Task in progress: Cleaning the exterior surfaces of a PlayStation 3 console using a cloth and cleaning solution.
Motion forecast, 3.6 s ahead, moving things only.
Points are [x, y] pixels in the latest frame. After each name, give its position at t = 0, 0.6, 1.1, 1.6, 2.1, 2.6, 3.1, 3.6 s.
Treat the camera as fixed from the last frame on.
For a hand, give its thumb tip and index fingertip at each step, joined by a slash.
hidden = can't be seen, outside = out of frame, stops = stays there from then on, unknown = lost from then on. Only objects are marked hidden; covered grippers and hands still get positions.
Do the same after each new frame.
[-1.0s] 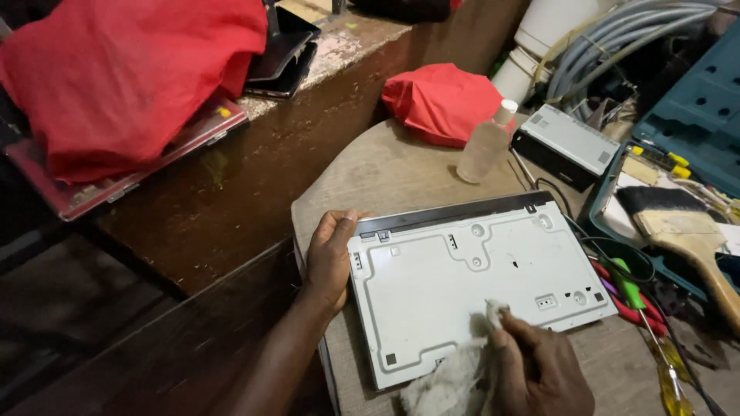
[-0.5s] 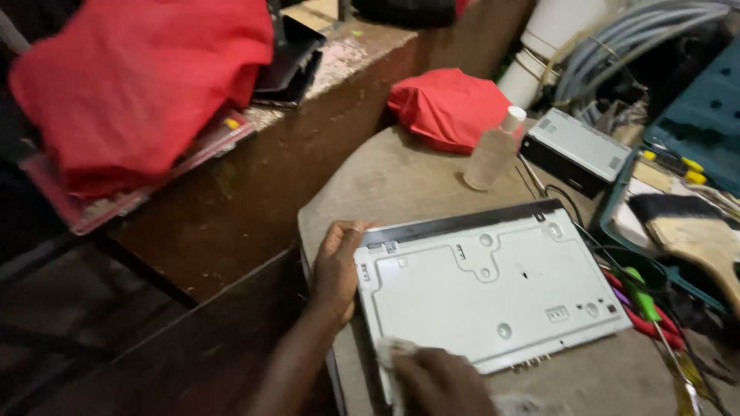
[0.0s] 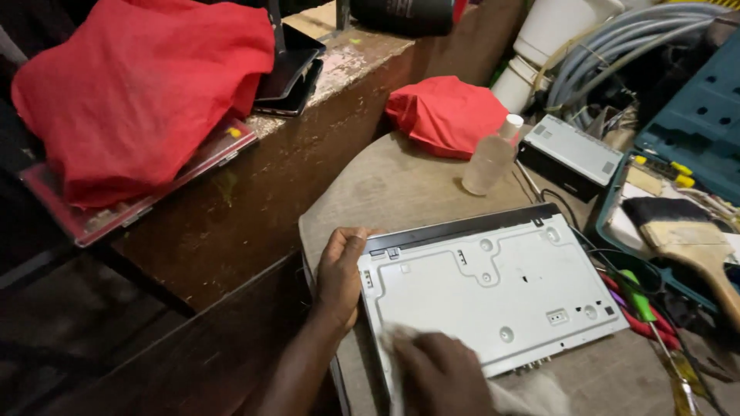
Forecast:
dirty white cleaning cloth: [509, 395] [505, 394] [480, 397] [490, 389] [501, 403] [556, 377] [498, 374] [521, 355]
right hand: [399, 361]/[389, 343] [378, 373]/[376, 336] [507, 331]/[512, 319] [497, 376]/[492, 355] [525, 359]/[516, 348] [617, 328]/[602, 296] [495, 301]/[514, 307] [545, 288]/[535, 304]

